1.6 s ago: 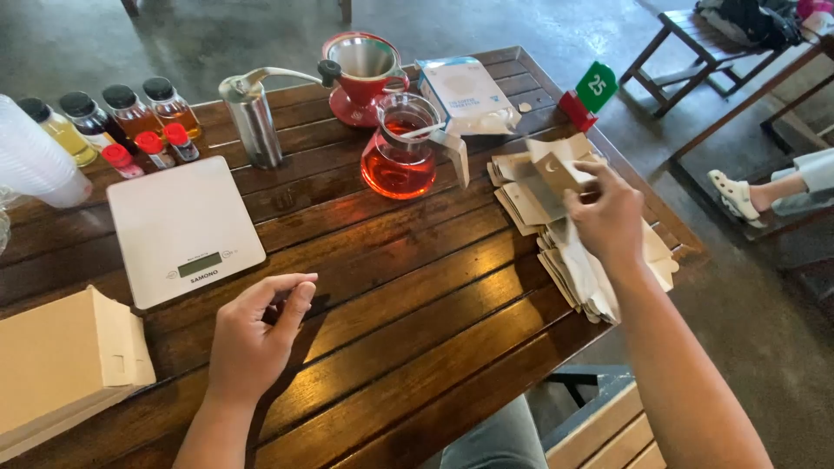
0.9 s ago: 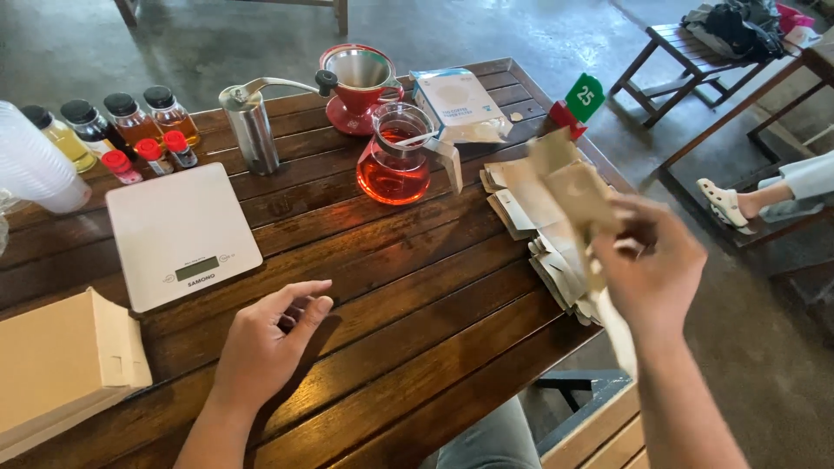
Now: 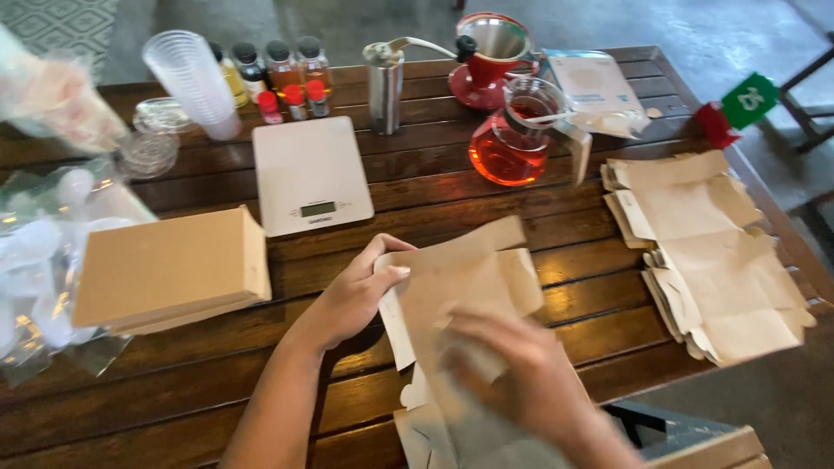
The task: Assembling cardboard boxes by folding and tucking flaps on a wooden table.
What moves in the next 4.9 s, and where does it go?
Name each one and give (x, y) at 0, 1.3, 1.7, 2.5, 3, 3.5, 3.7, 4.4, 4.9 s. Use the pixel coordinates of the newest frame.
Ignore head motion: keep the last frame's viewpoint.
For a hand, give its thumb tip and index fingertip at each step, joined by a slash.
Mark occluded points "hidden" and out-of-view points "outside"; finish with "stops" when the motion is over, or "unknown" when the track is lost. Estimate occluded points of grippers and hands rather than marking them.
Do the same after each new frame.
left hand: (403, 267)/(417, 261) (405, 272)/(396, 267) (404, 281)/(399, 264) (370, 284)/(379, 284) (364, 275)/(376, 279) (393, 279)/(389, 266) (394, 276)/(393, 267) (410, 275)/(414, 271) (420, 279)/(427, 277)
right hand: (449, 357)/(442, 326) (461, 255)/(468, 255) (429, 271)/(429, 267) (459, 259)/(451, 254) (459, 259)/(450, 253) (459, 258)/(449, 253) (436, 265)/(430, 260) (431, 269)/(422, 262) (458, 262)/(448, 257)

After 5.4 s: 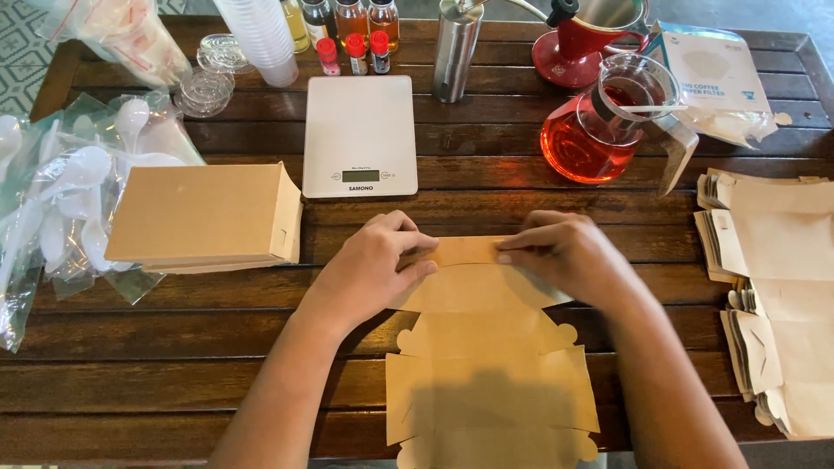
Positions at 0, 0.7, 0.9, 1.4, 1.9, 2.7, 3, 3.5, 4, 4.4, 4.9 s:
flat brown cardboard box blank: (489, 356) (486, 353) (485, 354) (487, 356) (488, 356) (480, 356) (488, 355) (490, 355) (490, 354) (489, 349) (501, 324)
left hand: (428, 270)/(431, 253) (414, 268)/(414, 219) (414, 271)/(414, 213) (411, 271)/(417, 218) (413, 270)/(418, 215) (410, 267)/(415, 210) (412, 269)/(415, 212) (413, 271)/(425, 213) (431, 258)/(442, 212) (437, 232)/(445, 204) (430, 253)/(407, 177)
right hand: (504, 260)/(497, 250) (442, 264)/(433, 256) (431, 258)/(425, 249) (514, 259)/(503, 248) (469, 258)/(460, 249) (422, 261)/(414, 252) (510, 259)/(504, 241) (536, 256)/(538, 230) (533, 261)/(546, 209) (539, 262)/(578, 179) (559, 253)/(573, 195)

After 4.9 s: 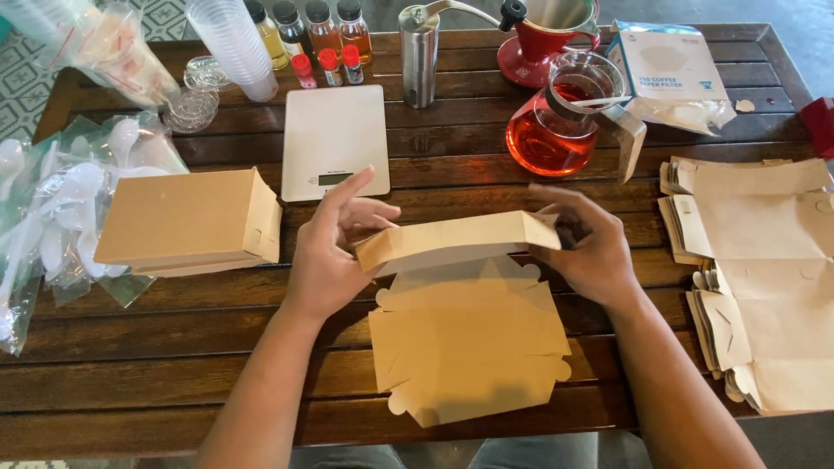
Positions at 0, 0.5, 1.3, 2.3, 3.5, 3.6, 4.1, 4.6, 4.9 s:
flat brown cardboard box blank: (467, 310) (471, 327) (470, 333) (468, 333) (465, 333) (464, 333) (456, 334) stops
left hand: (396, 245)/(367, 174) (388, 318)/(400, 271) (395, 308)/(406, 300) (470, 354)/(499, 339) (459, 389)/(452, 331) (452, 376)/(453, 330) (429, 364)/(443, 340) stops
right hand: (524, 242)/(532, 185) (530, 281)/(522, 262) (522, 293)/(510, 272) (504, 303)/(492, 288) (489, 310)/(481, 283) (476, 311)/(469, 280) (445, 301)/(392, 280) (505, 318)/(489, 270) (417, 300)/(401, 273)

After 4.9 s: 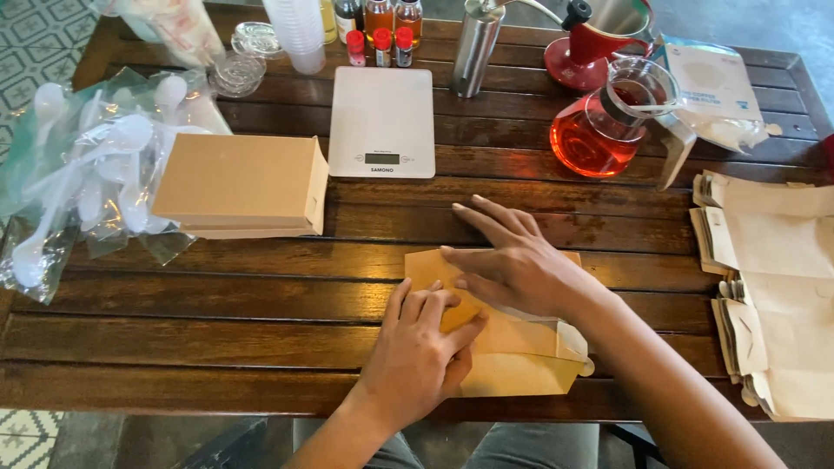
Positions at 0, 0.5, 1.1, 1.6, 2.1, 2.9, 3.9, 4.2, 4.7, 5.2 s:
left hand: (465, 345)/(485, 321) (470, 344)/(484, 315) (470, 343)/(479, 320) (472, 347)/(475, 325) (473, 346)/(478, 319) (473, 346)/(470, 318) (433, 382)/(378, 291) (437, 405)/(412, 320) (412, 425)/(437, 393) (426, 414)/(427, 373)
right hand: (460, 282)/(442, 256) (555, 298)/(540, 258) (509, 295)/(496, 260) (452, 283)/(435, 256) (548, 301)/(539, 261) (555, 297)/(547, 256) (532, 308)/(519, 277) (515, 222)/(508, 196) (550, 465)/(537, 347) (596, 437)/(551, 379)

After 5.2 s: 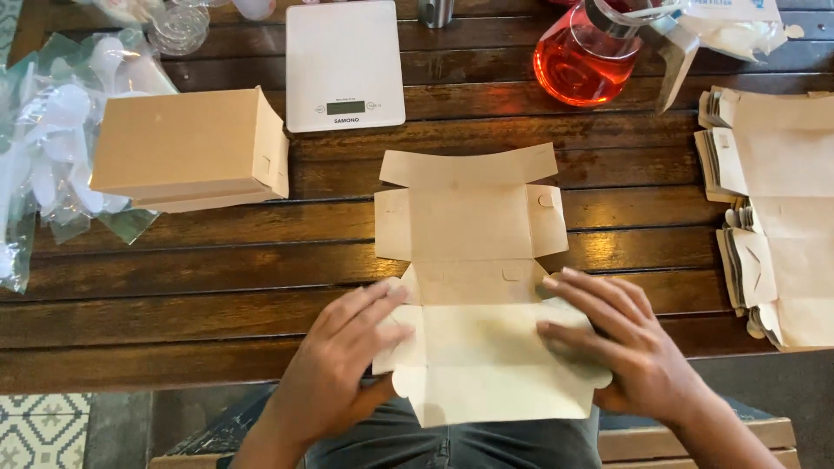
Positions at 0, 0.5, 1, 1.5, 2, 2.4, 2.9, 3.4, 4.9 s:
flat brown cardboard box blank: (480, 289) (470, 257) (465, 243) stops
left hand: (409, 373)/(411, 333) (408, 328)/(414, 300) (415, 299)/(402, 245) (419, 298)/(432, 264) (407, 298)/(401, 239) (398, 293)/(389, 225) stops
right hand: (592, 382)/(542, 328) (538, 330)/(552, 249) (532, 280)/(551, 233) (519, 287)/(498, 263) (457, 296)/(450, 262) (467, 300)/(459, 265) (512, 301)/(505, 260) (425, 304)/(417, 262) (538, 297)/(548, 234)

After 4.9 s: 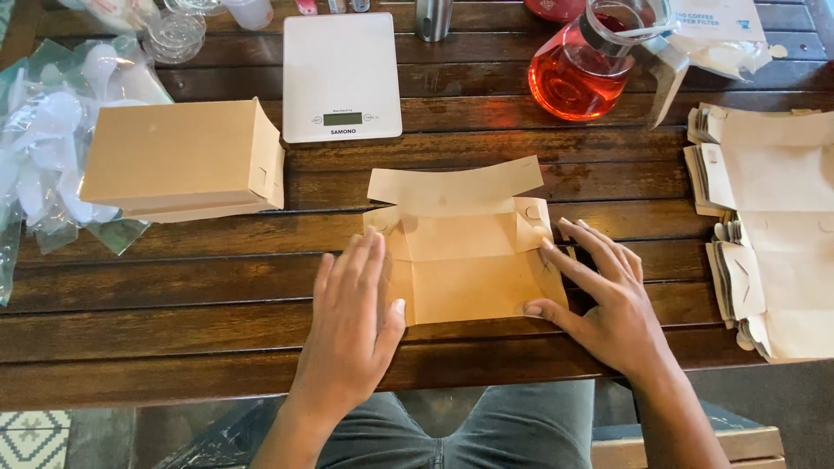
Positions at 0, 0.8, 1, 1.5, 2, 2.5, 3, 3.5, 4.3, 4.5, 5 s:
flat brown cardboard box blank: (459, 250) (461, 255) (460, 256) (460, 278) (465, 263) (465, 246) (463, 244) stops
left hand: (396, 303)/(382, 238) (437, 333)/(376, 243) (433, 331)/(362, 246) (391, 349)/(400, 272) (381, 392)/(415, 338) (436, 360)/(437, 338) (428, 325)/(431, 307) (415, 330)/(419, 301) (405, 333)/(394, 269) (406, 337)/(401, 280) (407, 336)/(389, 263)
right hand: (533, 308)/(543, 246) (476, 224)/(482, 217) (481, 244)/(489, 224) (527, 389)/(519, 377) (507, 371)/(496, 362) (558, 354)/(543, 325) (536, 322)/(522, 299) (432, 327)/(427, 309) (428, 330)/(421, 310) (481, 341)/(470, 303) (430, 341)/(414, 314)

